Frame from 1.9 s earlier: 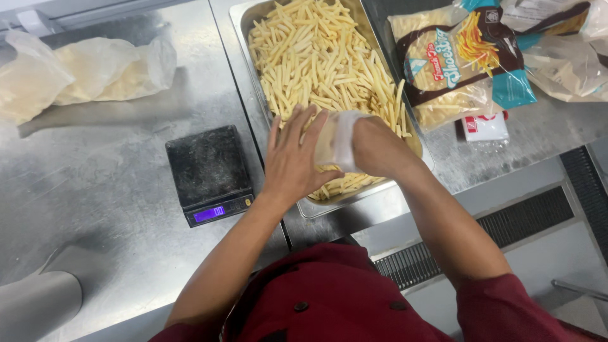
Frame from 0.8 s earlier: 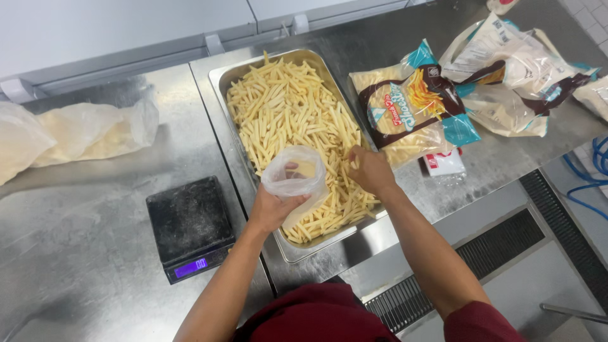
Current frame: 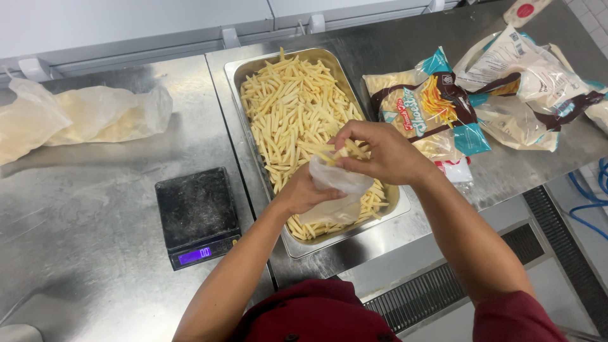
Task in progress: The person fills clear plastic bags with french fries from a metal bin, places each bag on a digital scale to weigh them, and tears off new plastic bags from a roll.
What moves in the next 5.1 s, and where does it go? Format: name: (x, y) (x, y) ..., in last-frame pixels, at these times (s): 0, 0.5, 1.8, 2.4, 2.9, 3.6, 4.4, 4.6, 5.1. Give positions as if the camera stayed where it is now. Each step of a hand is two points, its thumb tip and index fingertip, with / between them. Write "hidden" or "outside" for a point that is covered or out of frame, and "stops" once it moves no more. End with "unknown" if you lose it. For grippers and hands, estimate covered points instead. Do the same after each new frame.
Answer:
clear plastic bag with fries: (337, 190) (335, 179) hidden (311, 188) (310, 159) (311, 157) (331, 169) (326, 164) (323, 160)
handful of french fries: (340, 151) (329, 167) hidden hidden hidden hidden hidden hidden hidden
handful of french fries: hidden hidden hidden hidden hidden (335, 192) (337, 161) hidden hidden
left hand: (343, 198)/(340, 167) (345, 191)/(340, 157) (307, 242)/(320, 234) (295, 211)/(299, 201) (300, 183)/(300, 171) (302, 175)/(303, 158) (325, 194)/(330, 180) (321, 192)/(323, 181) (318, 187)/(319, 177)
right hand: (341, 164)/(342, 150) (345, 166)/(349, 160) (237, 172)/(235, 170) (306, 153)/(306, 148) (329, 220)/(332, 166) (335, 208)/(333, 183) (347, 170)/(334, 156) (352, 159)/(340, 146) (349, 208)/(353, 177)

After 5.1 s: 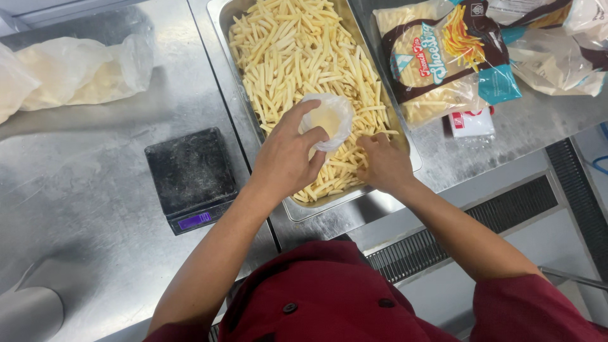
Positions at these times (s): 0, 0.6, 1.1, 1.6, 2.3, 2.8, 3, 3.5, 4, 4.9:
clear plastic bag with fries: (327, 123) (325, 125) (325, 127) (330, 138) (318, 121) (315, 122) (316, 123) (328, 126) (330, 130) (318, 119)
handful of french fries: hidden (375, 127) (345, 107) (338, 131) hidden hidden hidden hidden hidden hidden
handful of french fries: hidden hidden hidden hidden hidden hidden (374, 150) (393, 113) (342, 124) hidden
left hand: (320, 154)/(322, 143) (318, 156)/(320, 145) (329, 152)/(330, 139) (334, 159)/(335, 151) (315, 152)/(315, 141) (313, 149)/(311, 138) (316, 152)/(313, 141) (327, 156)/(326, 147) (333, 158)/(335, 150) (324, 149)/(321, 141)
right hand: (355, 175)/(360, 142) (371, 138)/(372, 124) (339, 106)/(346, 94) (340, 147)/(337, 122) (352, 186)/(362, 142) (360, 179)/(368, 144) (366, 162)/(372, 145) (384, 119)/(381, 108) (338, 115)/(327, 115) (351, 186)/(357, 145)

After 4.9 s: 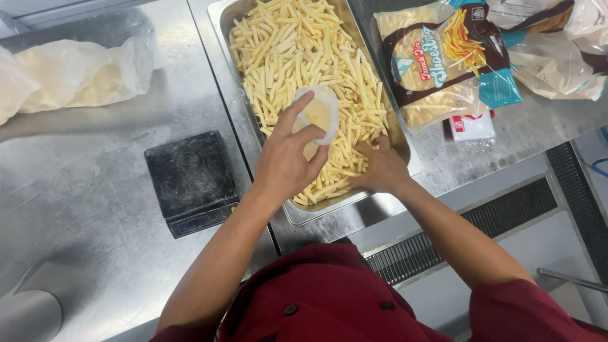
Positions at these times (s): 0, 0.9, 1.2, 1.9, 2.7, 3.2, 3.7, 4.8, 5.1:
clear plastic bag with fries: (317, 117) (326, 125) (330, 130) (329, 125) (312, 134) (303, 129) (296, 132) (317, 129) (317, 129)
handful of french fries: hidden (356, 114) (333, 127) hidden hidden hidden hidden hidden hidden
handful of french fries: hidden hidden hidden hidden hidden hidden (368, 148) (324, 123) (338, 117)
left hand: (323, 147)/(320, 139) (333, 157)/(335, 150) (333, 158)/(334, 148) (330, 156)/(331, 147) (313, 155)/(313, 144) (308, 151)/(306, 142) (279, 144)/(283, 130) (322, 157)/(322, 148) (321, 159)/(322, 147)
right hand: (349, 184)/(356, 144) (358, 134)/(341, 113) (345, 140)/(340, 129) (352, 121)/(351, 109) (356, 126)/(362, 122) (356, 179)/(357, 145) (371, 154)/(366, 143) (332, 138)/(318, 114) (338, 137)/(322, 117)

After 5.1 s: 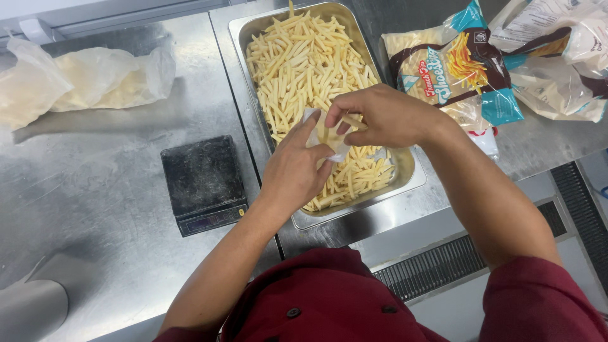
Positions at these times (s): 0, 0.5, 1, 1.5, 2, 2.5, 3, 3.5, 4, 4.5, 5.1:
clear plastic bag with fries: (328, 136) (327, 137) (329, 134) (321, 133) (312, 122) (321, 134) (325, 136) (326, 140) (290, 148) (183, 170) (174, 172)
handful of french fries: hidden hidden hidden hidden hidden (384, 137) (329, 129) hidden hidden hidden hidden
left hand: (331, 164)/(332, 153) (331, 164)/(331, 157) (329, 166)/(330, 157) (323, 162)/(324, 154) (303, 144)/(307, 123) (310, 152)/(313, 148) (320, 163)/(324, 155) (313, 170)/(315, 164) (286, 152)/(279, 141) (154, 170)/(151, 165) (115, 200)/(99, 183)
right hand: (348, 144)/(332, 125) (342, 124)/(335, 117) (314, 86)/(324, 79) (364, 75)/(355, 84) (358, 188)/(368, 150) (387, 140)/(386, 135) (331, 126)/(325, 123) (339, 135)/(341, 122) (311, 134)/(309, 120) (351, 197)/(370, 164) (364, 188)/(370, 175)

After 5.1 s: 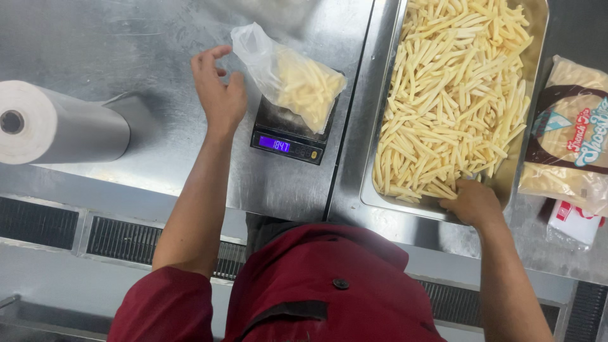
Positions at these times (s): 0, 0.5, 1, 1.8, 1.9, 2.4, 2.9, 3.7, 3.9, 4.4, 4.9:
clear plastic bag with fries: (295, 81) (297, 85) (411, 75) (469, 176) (470, 178) (412, 160) (293, 85) (289, 76) (289, 76) (259, 67) (192, 246)
handful of french fries: hidden (452, 193) (497, 171) (492, 167) hidden hidden hidden hidden hidden hidden hidden
left hand: (232, 76)/(227, 50) (266, 74)/(259, 61) (418, 95)/(423, 80) (456, 206)/(457, 199) (451, 206)/(453, 199) (420, 135)/(418, 123) (268, 58)/(259, 55) (216, 85)/(213, 64) (227, 87)/(219, 56) (223, 46)/(219, 48) (208, 196)/(199, 199)
right hand: (442, 203)/(453, 193) (447, 208)/(454, 191) (494, 181)/(491, 173) (503, 192)/(491, 145) (497, 194)/(488, 155) (495, 171)/(510, 141) (461, 184)/(468, 175) (455, 190)/(466, 188) (455, 191)/(466, 186) (465, 179)/(481, 177) (204, 207)/(211, 193)

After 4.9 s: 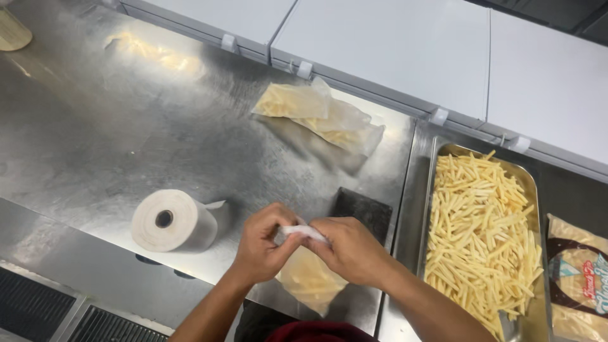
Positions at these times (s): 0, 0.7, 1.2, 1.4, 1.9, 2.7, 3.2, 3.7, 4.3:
clear plastic bag with fries: (309, 271) (273, 51) (296, 50) stops
roll of plastic bags: (174, 222) (192, 183) (200, 175) (196, 173) (203, 169) (198, 182) (192, 199) (193, 196) (189, 192)
empty clear plastic bag: hidden (217, 168) (217, 168) (230, 181) (265, 144) (267, 148) (268, 160) (259, 152) (288, 168)
left hand: (310, 235)/(299, 237) (229, 202)/(203, 171) (221, 204)/(214, 147) (203, 203)/(223, 147) (233, 196)/(257, 150) (224, 171)/(185, 146) (220, 187)/(213, 144) (206, 163)/(206, 166) (208, 160)/(203, 164)
right hand: (302, 244)/(306, 235) (293, 31)/(294, 38) (256, 179)/(258, 133) (245, 189)/(242, 184) (291, 147)/(288, 147) (333, 141)/(335, 138) (232, 173)/(239, 171) (222, 165)/(225, 165) (279, 154)/(285, 156)

